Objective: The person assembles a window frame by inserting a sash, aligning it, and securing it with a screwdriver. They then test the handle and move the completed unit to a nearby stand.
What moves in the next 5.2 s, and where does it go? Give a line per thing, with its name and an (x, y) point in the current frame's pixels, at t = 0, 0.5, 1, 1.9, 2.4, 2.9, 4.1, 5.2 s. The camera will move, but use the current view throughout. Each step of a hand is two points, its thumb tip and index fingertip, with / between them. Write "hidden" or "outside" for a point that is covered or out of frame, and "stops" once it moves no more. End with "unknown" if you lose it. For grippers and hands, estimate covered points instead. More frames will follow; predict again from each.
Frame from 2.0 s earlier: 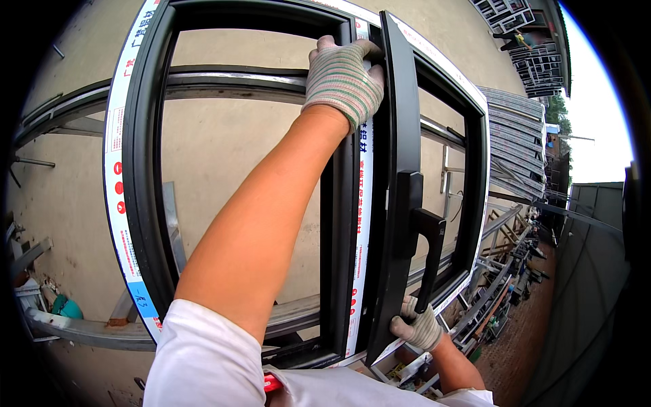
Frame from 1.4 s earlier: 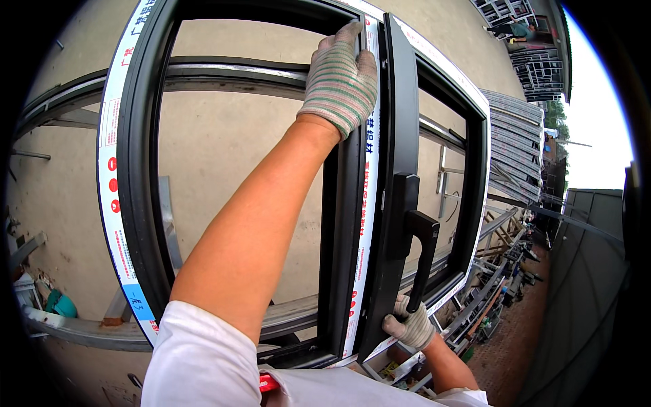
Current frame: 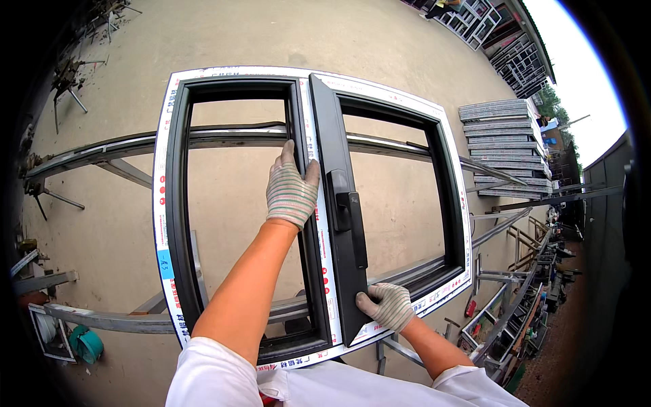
black window sash with handle: (387, 198) (406, 208) (413, 209) (392, 200) (392, 192) (394, 191) (390, 197) (391, 199)
teal T-handle screwdriver: hidden hidden (368, 272) hidden hidden hidden (381, 288) (378, 289)
left hand: (313, 164)/(287, 143) (284, 294)/(270, 279) (302, 302)/(296, 295) (321, 316)/(312, 304) (331, 326)/(317, 307) (337, 333)/(323, 312) (313, 313)/(306, 296) (316, 102)/(313, 92)
right hand: (357, 297)/(367, 300) (348, 290)/(354, 289) (352, 287)/(360, 285) (366, 289)/(372, 294) (377, 295)/(386, 301) (381, 298)/(383, 301) (374, 298)/(384, 306) (373, 301)/(382, 307)

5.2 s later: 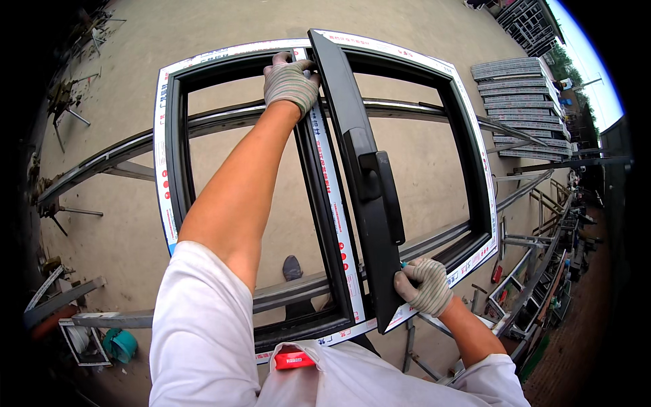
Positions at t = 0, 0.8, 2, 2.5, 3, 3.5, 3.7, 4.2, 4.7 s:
black window sash with handle: (409, 168) (409, 166) (409, 165) (408, 164) (423, 167) (428, 166) (428, 166) (413, 161) (413, 165)
left hand: (315, 76)/(311, 66) (312, 74)/(308, 62) (317, 74)/(293, 52) (310, 78)/(300, 60) (313, 75)/(298, 59) (306, 55)/(280, 55) (312, 57)/(285, 56) (310, 92)/(278, 69) (316, 91)/(288, 81)

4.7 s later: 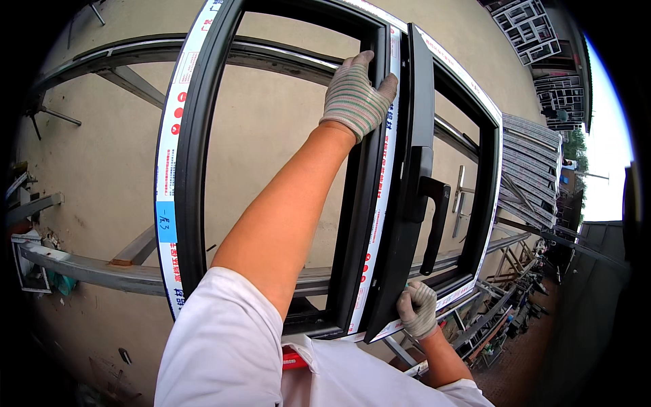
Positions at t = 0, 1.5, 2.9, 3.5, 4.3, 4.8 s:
black window sash with handle: (446, 193) (434, 212) (499, 228) (567, 298) (554, 278) (554, 278)
left hand: (393, 79)/(364, 53) (389, 88)/(364, 61) (303, 296)/(290, 296) (293, 294)/(278, 290) (313, 304)/(303, 298) (336, 309)/(347, 288)
right hand: (400, 297)/(406, 304) (394, 288)/(396, 295) (534, 325)/(503, 329) (580, 295)/(580, 284) (486, 296)/(486, 289) (463, 341)/(467, 325)

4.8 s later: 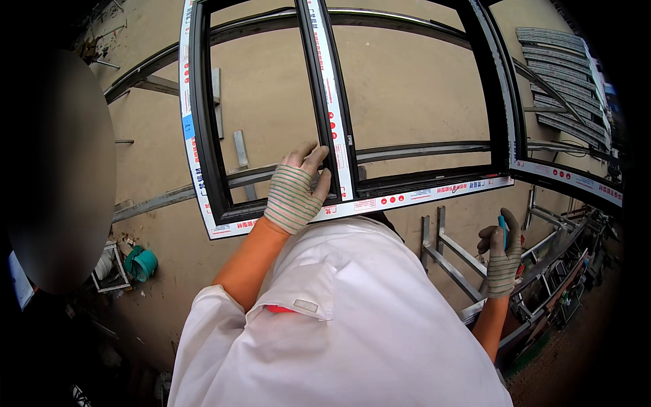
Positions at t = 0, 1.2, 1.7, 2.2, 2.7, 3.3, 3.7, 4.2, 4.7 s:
teal T-handle screwdriver: (503, 226) (410, 131) (385, 129) (375, 129) (386, 129) (380, 139) (376, 146) (379, 147) (384, 139)
left hand: (325, 174)/(325, 150) (333, 175)/(351, 143) (335, 175)/(351, 143) stops
right hand: (498, 227)/(502, 211) (406, 133)/(406, 125) (381, 134)/(385, 124) (373, 133)/(385, 132) (373, 126)/(379, 108) (363, 139)/(393, 143) (379, 131)/(371, 132) (384, 149)/(383, 129) (382, 106)/(394, 143)

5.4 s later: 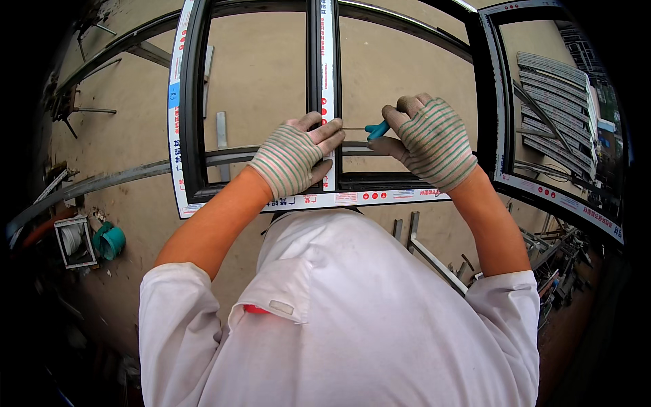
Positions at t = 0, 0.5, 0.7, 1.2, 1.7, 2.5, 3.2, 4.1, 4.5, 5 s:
teal T-handle screwdriver: (376, 129) (379, 135) (380, 135) (381, 128) (382, 132) (383, 135) (371, 108) (378, 132) (377, 126) (369, 116)
right hand: (384, 144)/(391, 113) (382, 119)/(379, 113) (394, 144)/(377, 117) (374, 101)/(387, 136) (385, 145)/(393, 109) (397, 140)/(377, 121) (360, 114)/(382, 130) (390, 143)/(379, 102) (370, 134)/(402, 138) (361, 105)/(375, 147)

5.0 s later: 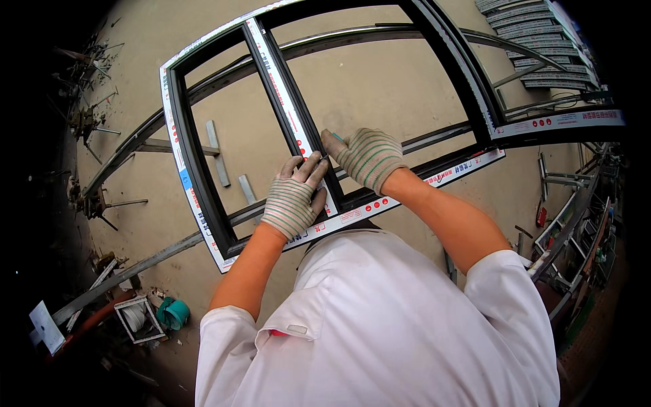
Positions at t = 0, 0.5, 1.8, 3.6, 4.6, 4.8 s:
teal T-handle screwdriver: (337, 139) (328, 137) (344, 151) (282, 7) (268, 10) (270, 8)
left hand: (319, 193)/(325, 163) (317, 191)/(321, 162) (270, 56)/(268, 37) stops
right hand: (323, 134)/(357, 162) (321, 140)/(337, 140) (331, 152)/(353, 158) (273, 9)/(284, 7) (276, 7)/(274, 6) (275, 9)/(273, 8)

